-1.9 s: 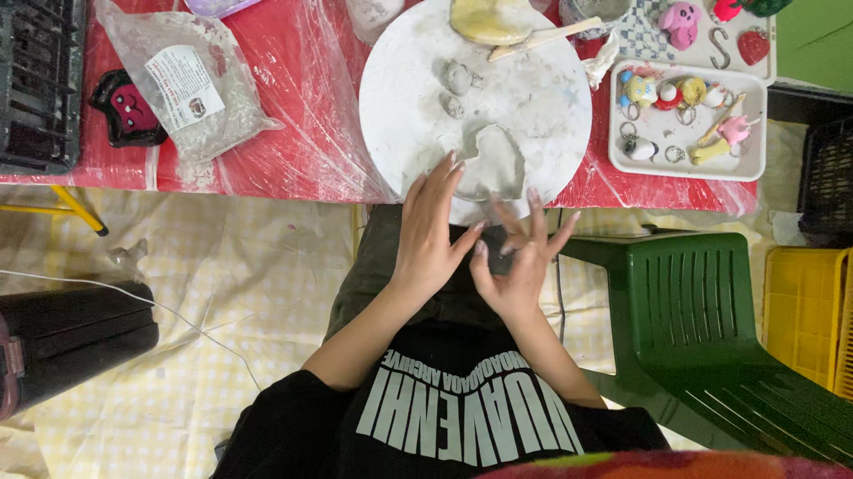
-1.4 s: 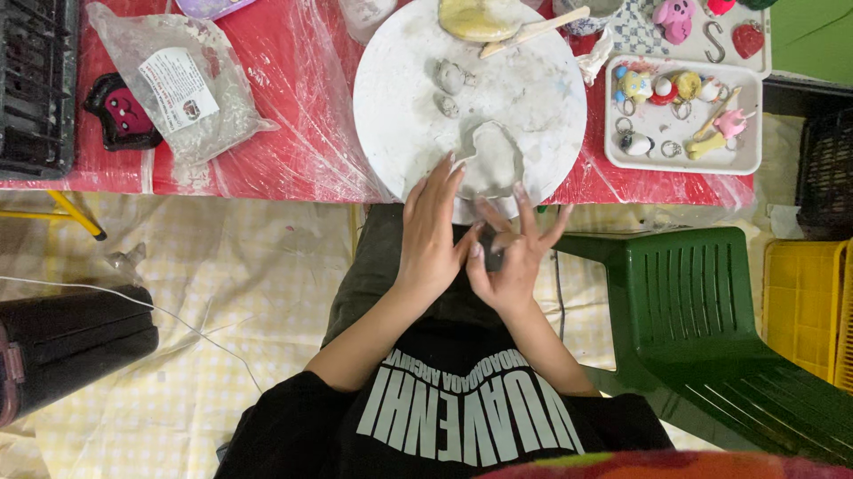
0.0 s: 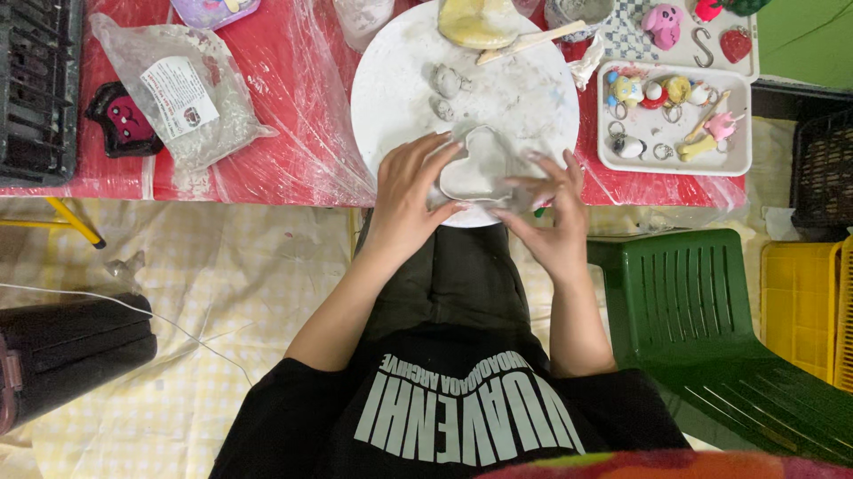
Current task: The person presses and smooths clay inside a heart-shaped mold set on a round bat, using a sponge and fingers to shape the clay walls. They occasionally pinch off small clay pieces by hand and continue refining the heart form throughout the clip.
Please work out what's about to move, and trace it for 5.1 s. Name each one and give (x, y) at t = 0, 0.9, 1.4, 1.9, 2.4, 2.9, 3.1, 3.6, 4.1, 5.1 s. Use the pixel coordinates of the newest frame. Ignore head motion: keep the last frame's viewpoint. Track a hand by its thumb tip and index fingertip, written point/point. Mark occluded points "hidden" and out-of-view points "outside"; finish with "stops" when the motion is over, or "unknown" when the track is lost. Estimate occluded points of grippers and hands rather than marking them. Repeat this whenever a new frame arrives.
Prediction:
heart-shaped clay dish: (476, 166) (476, 167) (475, 167) (467, 167) (461, 171) stops
left hand: (465, 210)/(458, 148) (464, 209)/(439, 128) (469, 213)/(426, 121) (444, 157)/(411, 86) (426, 171)/(410, 94) (423, 181)/(409, 100) (411, 174)/(396, 96) (412, 162)/(389, 97) (403, 163)/(382, 98) (406, 166)/(390, 102)
right hand: (494, 207)/(536, 200) (531, 175)/(542, 160) (519, 166)/(525, 144) (508, 169)/(514, 154) (486, 189)/(499, 176) (487, 184)/(501, 178) (476, 185)/(493, 177) (463, 195)/(482, 185) (446, 213)/(459, 201) (449, 215)/(461, 211)

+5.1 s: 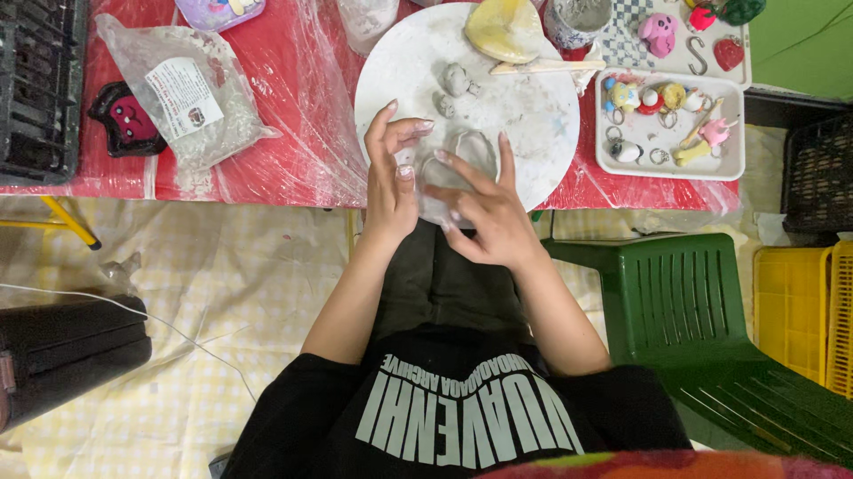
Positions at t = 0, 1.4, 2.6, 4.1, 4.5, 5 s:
left hand: (407, 168)/(392, 105) (449, 212)/(457, 128) (457, 216)/(451, 120) (453, 214)/(450, 124) (444, 213)/(444, 157) (456, 207)/(449, 200)
right hand: (449, 218)/(460, 213) (456, 236)/(469, 230) (504, 232)/(524, 229) (498, 235)/(518, 234) (483, 205)/(491, 192) (472, 199)/(463, 188)

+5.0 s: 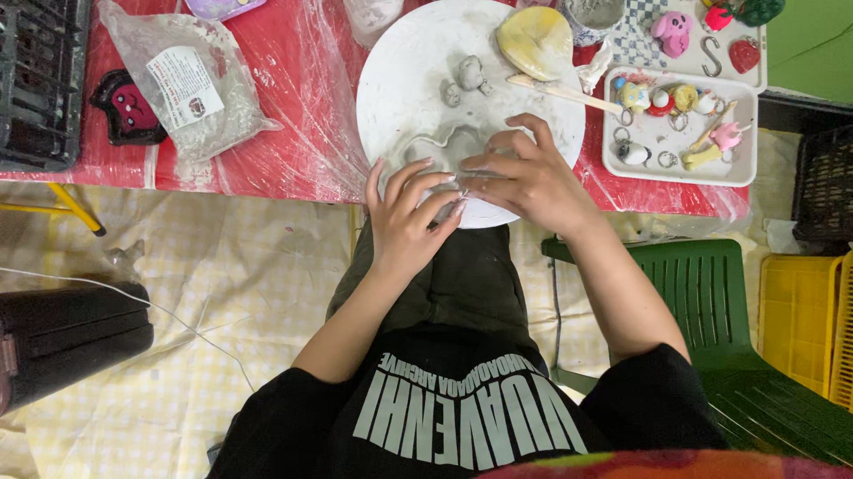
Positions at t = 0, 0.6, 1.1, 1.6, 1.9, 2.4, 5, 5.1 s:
left hand: (459, 205)/(452, 197) (458, 205)/(445, 188) (455, 203)/(443, 182) (458, 203)/(446, 180) (458, 203)/(446, 181) (456, 202)/(445, 179) (477, 197)/(437, 147) (478, 195)/(432, 147)

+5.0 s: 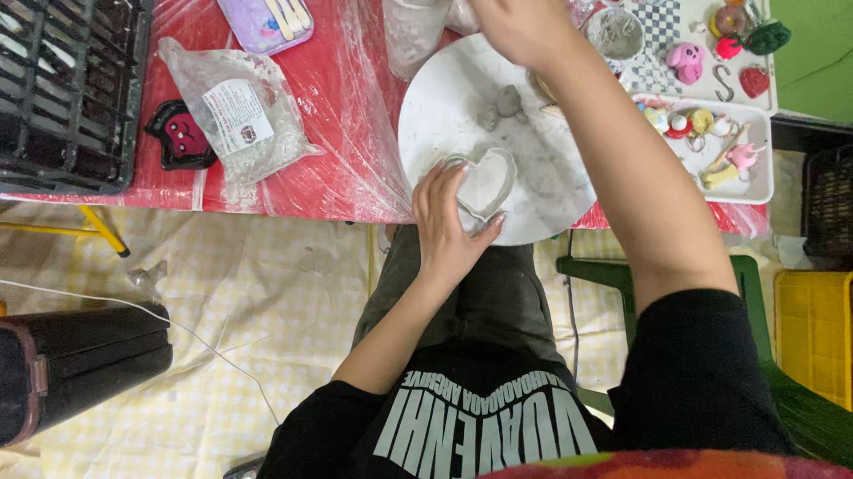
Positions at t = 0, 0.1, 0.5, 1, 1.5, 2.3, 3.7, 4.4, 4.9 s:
left hand: (498, 216)/(461, 168) (499, 214)/(457, 168) (494, 215)/(448, 166) (490, 213)/(442, 163) (487, 214)/(440, 162) (477, 228)/(439, 157) (450, 213)/(456, 196) (438, 216)/(449, 191) (466, 228)/(442, 153)

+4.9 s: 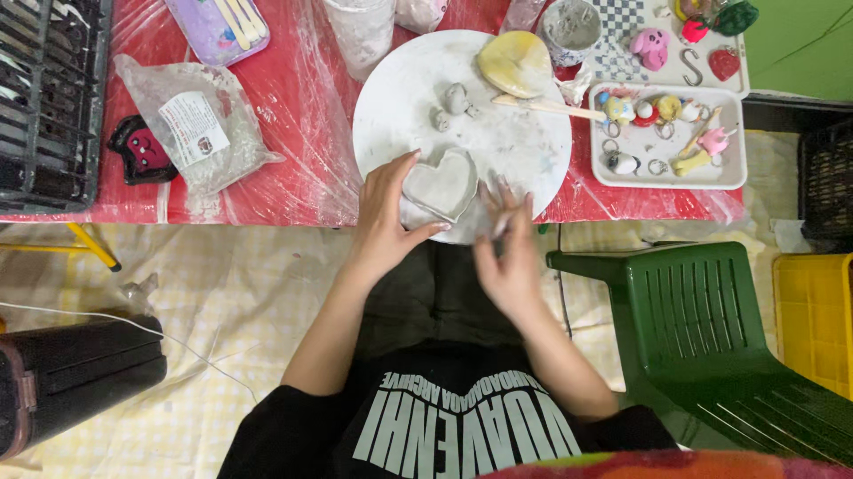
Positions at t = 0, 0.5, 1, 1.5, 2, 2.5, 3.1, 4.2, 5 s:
small pinch of clay: hidden hidden hidden hidden (497, 115) (472, 234) (467, 241) (469, 218) (486, 231)
left hand: (445, 228)/(414, 154) (465, 223)/(423, 158) (459, 215)/(418, 152) (448, 218)/(411, 149) (425, 206)/(398, 145) (472, 238)/(457, 234) (460, 243)/(460, 237) (460, 224)/(461, 211) (476, 245)/(475, 222)
right hand: (488, 230)/(505, 200) (472, 244)/(493, 242) (506, 199)/(528, 203) (508, 134)/(511, 105) (498, 131)/(503, 112) (481, 246)/(484, 231) (474, 248)/(478, 230) (470, 232)/(476, 213) (492, 233)/(504, 220)

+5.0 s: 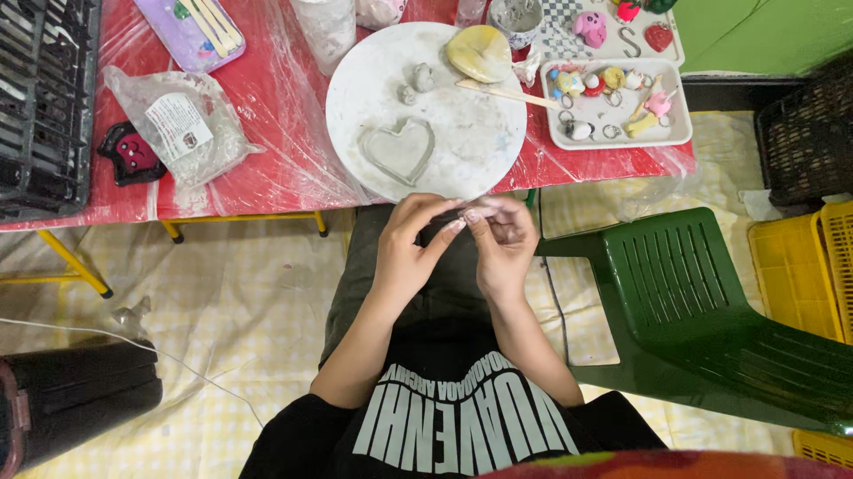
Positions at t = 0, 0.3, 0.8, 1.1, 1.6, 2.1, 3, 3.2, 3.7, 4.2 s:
heart-shaped clay dish: (399, 150) (399, 150) (399, 150) (398, 151) (394, 146) (383, 142) (385, 142) (387, 142) (388, 144) (394, 146)
small pinch of clay: (465, 213) (457, 217) (438, 197) (426, 176) (414, 179) hidden hidden hidden hidden hidden
left hand: (456, 226)/(453, 203) (451, 225)/(449, 211) (431, 213)/(419, 190) (422, 197)/(411, 172) (414, 195)/(405, 184) (406, 197)/(382, 150) (422, 219)/(363, 141) (424, 224)/(366, 145) (427, 227)/(368, 148) (432, 228)/(369, 153)
right hand: (472, 216)/(481, 202) (464, 223)/(467, 214) (461, 200)/(456, 188) (442, 182)/(438, 171) (431, 186)/(419, 171) (423, 191)/(416, 178) (426, 203)/(409, 189) (429, 205)/(414, 193) (429, 208)/(415, 194) (421, 211)/(416, 197)

